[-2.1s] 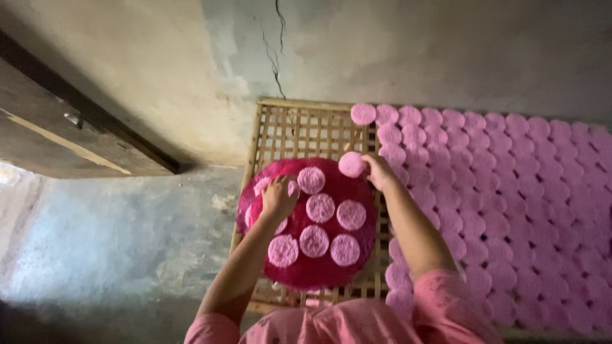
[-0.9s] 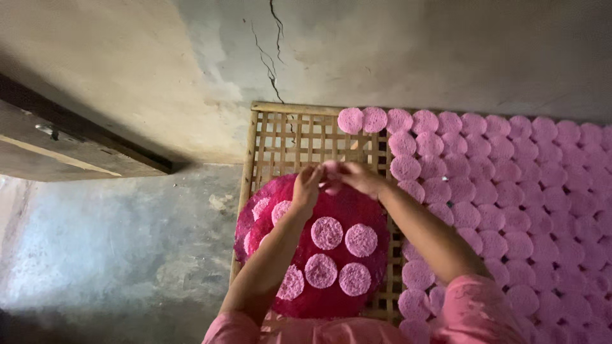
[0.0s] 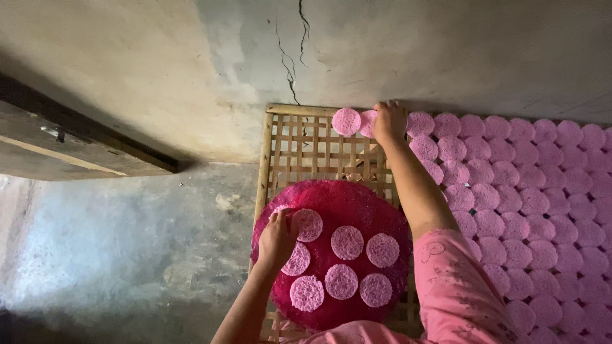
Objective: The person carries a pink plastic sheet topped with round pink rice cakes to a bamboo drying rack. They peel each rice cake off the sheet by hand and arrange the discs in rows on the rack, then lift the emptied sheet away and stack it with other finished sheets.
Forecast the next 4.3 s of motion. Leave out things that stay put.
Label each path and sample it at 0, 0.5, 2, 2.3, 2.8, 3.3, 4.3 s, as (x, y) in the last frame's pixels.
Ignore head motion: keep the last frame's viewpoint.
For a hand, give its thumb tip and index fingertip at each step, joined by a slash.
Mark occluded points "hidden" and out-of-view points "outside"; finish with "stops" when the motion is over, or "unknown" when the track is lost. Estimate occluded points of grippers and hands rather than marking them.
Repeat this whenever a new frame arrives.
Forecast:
round pink rice cake: (306, 226) (313, 223) (319, 125) stops
round pink rice cake: (295, 259) (295, 259) (309, 134) (287, 117) (292, 124) stops
round pink rice cake: (347, 243) (347, 243) (347, 243) (347, 243) (337, 247) (339, 192) (270, 122)
round pink rice cake: (307, 292) (307, 292) (307, 292) (307, 292) (303, 296) (306, 301) (253, 211)
left hand: (295, 220)/(289, 212) (307, 212)/(306, 213) (300, 213)/(304, 211) (318, 253)/(318, 236) (304, 284)/(306, 263) (304, 296)/(300, 285) (248, 224)/(240, 219)
right hand: (378, 111)/(375, 106) (335, 153)/(340, 153) (302, 134)/(300, 121) (283, 106)/(275, 93) (334, 254)/(331, 236) (334, 182)/(329, 179) (261, 193)/(259, 203)

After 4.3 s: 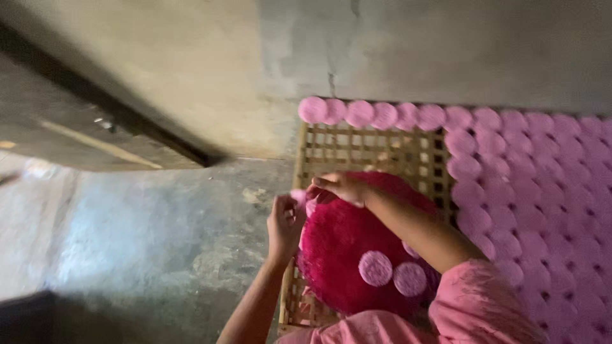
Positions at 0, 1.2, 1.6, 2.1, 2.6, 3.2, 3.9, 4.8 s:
round pink rice cake: (299, 197) (436, 142) stops
round pink rice cake: (412, 247) (420, 247) (447, 203) (407, 140) (412, 140) stops
round pink rice cake: (375, 269) (381, 283) (371, 265) (354, 229) (370, 166) (380, 137) (386, 138) (386, 138)
round pink rice cake: (409, 279) (409, 279) (409, 279) (409, 279) (409, 279) (409, 279) (414, 279) (456, 212)
left hand: (303, 207)/(295, 202) (388, 285)/(384, 275) (378, 264)/(378, 258) (358, 228)/(358, 225) (380, 174)/(373, 162) (312, 243)/(302, 226) (306, 268)/(302, 262) (333, 283)/(318, 254)
right hand: (315, 178)/(311, 188) (415, 266)/(422, 246) (460, 192)/(454, 192) (415, 131)/(417, 117) (382, 159)/(374, 168) (385, 137)/(391, 122) (405, 300)/(418, 284) (474, 219)/(472, 204)

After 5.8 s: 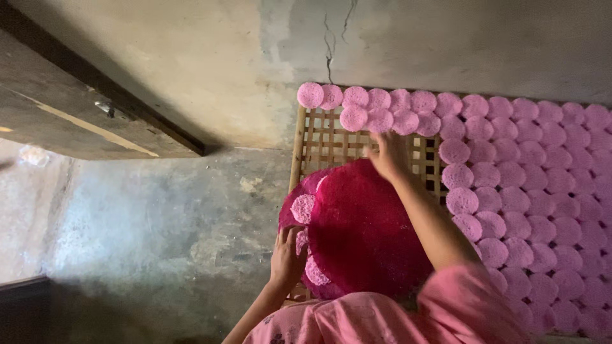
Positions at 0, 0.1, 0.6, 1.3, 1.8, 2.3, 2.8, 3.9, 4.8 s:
dark red-pink plastic sheet: (373, 229) (375, 229) (372, 217) (546, 197) stops
round pink rice cake: hidden hidden hidden (361, 191) (351, 134) (329, 116) (334, 121) stops
round pink rice cake: hidden hidden (330, 192) (338, 193) (294, 194) (282, 186) (312, 123) stops
round pink rice cake: hidden hidden hidden hidden (384, 219) (384, 219) (384, 219) (390, 224) (431, 150)
left hand: (305, 246)/(300, 226) (308, 244)/(303, 225) (319, 220)/(313, 202) (341, 190)/(334, 188) (290, 190)/(289, 188) (276, 182)/(275, 181) (305, 174)/(298, 158) (334, 234)/(330, 216) (336, 218)/(336, 212)
right hand: (365, 146)/(373, 132) (375, 169)/(384, 160) (425, 186)/(432, 185) (382, 213)/(377, 205) (348, 122)/(348, 113) (328, 107)/(326, 92) (305, 117)/(302, 108) (397, 243)/(395, 231) (437, 147)/(454, 133)

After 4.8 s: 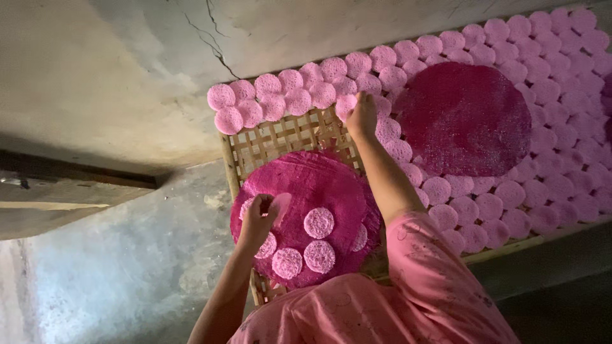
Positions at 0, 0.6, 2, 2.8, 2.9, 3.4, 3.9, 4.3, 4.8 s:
round pink rice cake: (279, 208) (349, 137) (359, 126) stops
round pink rice cake: (318, 223) (321, 223) (369, 148) stops
round pink rice cake: (250, 209) (250, 209) (257, 209) (372, 177) (379, 174) stops
round pink rice cake: (319, 256) (319, 256) (319, 256) (325, 255) (321, 252) (333, 247) (386, 197) (391, 201) (391, 201)
round pink rice cake: (287, 263) (287, 263) (287, 263) (287, 263) (287, 263) (287, 263) (288, 254) (289, 256) (386, 227)
left hand: (277, 204)/(275, 198) (328, 214)/(323, 193) (259, 220)/(239, 206) (331, 251)/(328, 228) (315, 258)/(315, 236) (343, 251)/(339, 250) (290, 266)/(277, 250) (301, 264)/(293, 262) (269, 255)/(257, 235)
right hand: (351, 103)/(359, 84) (355, 137)/(354, 130) (375, 152)/(382, 134) (378, 176)/(379, 166) (386, 173)/(388, 162) (364, 231)/(358, 225) (393, 198)/(393, 184) (360, 242)/(358, 230) (396, 236)/(401, 226)

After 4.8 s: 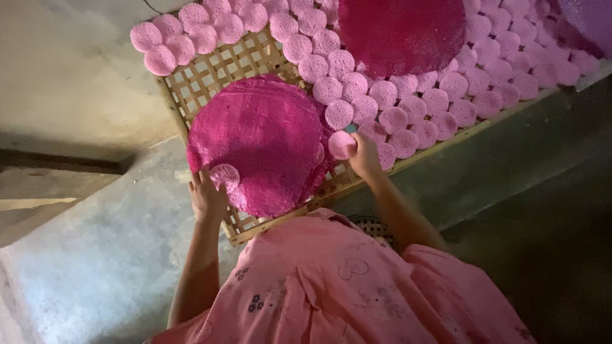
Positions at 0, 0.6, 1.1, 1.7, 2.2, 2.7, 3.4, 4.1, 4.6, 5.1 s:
magenta plastic sheet: (256, 146) (256, 146) (256, 146) (257, 146) (381, 24) (414, 2) stops
magenta plastic sheet: hidden hidden hidden hidden (259, 137) (257, 133) (260, 138) (241, 140) stops
round pink rice cake: (341, 145) (348, 134) stops
round pink rice cake: (225, 178) (289, 185) (357, 169) (355, 155) stops
round pink rice cake: hidden hidden hidden hidden (272, 95) (269, 92) (271, 89) (254, 25) stops
round pink rice cake: hidden hidden hidden hidden (239, 94) (239, 94) (239, 94) (233, 107) (242, 77) (230, 34)
left hand: (223, 182)/(205, 162) (293, 200)/(288, 193) (285, 191)/(282, 177) (227, 185)/(209, 174) (221, 183)/(205, 177) (238, 172)/(206, 169) (236, 186)/(223, 179) (229, 109)/(216, 99) (237, 78)/(240, 76) (195, 125)/(189, 128)
right hand: (346, 142)/(348, 131) (313, 173)/(303, 182) (365, 170)/(368, 158) (294, 125)/(313, 104) (449, 4)/(447, 3) (280, 107)/(278, 93) (272, 81)/(278, 78) (249, 13)/outside (234, 73)/(240, 83) (223, 22)/(217, 9)

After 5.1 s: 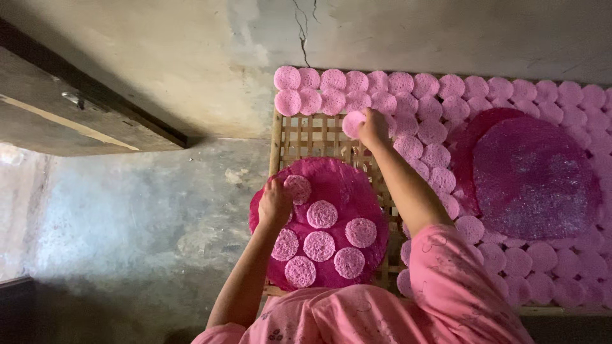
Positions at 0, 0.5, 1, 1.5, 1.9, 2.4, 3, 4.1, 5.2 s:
round pink rice cake: (296, 189) (328, 164) (328, 121) stops
round pink rice cake: (283, 211) (283, 211) (277, 209) (298, 194) (304, 191) (302, 122) stops
round pink rice cake: (322, 214) (322, 214) (322, 214) (322, 214) (322, 214) (322, 214) (318, 212) (312, 191) (282, 123)
round pink rice cake: (284, 244) (284, 244) (284, 244) (284, 244) (284, 244) (284, 244) (287, 238) (285, 238) (301, 214)
left hand: (286, 186)/(278, 184) (328, 173)/(322, 165) (269, 209)/(261, 197) (306, 196)/(298, 187) (279, 210)/(262, 191) (256, 211)/(245, 192) (289, 236)/(286, 220) (274, 234)/(270, 223) (300, 215)/(302, 213)
right hand: (357, 116)/(358, 105) (325, 164)/(323, 164) (327, 111)/(326, 99) (308, 192)/(304, 191) (304, 182)/(300, 177) (304, 114)/(302, 103) (322, 218)/(310, 206) (314, 184)/(314, 186) (307, 217)/(302, 217)

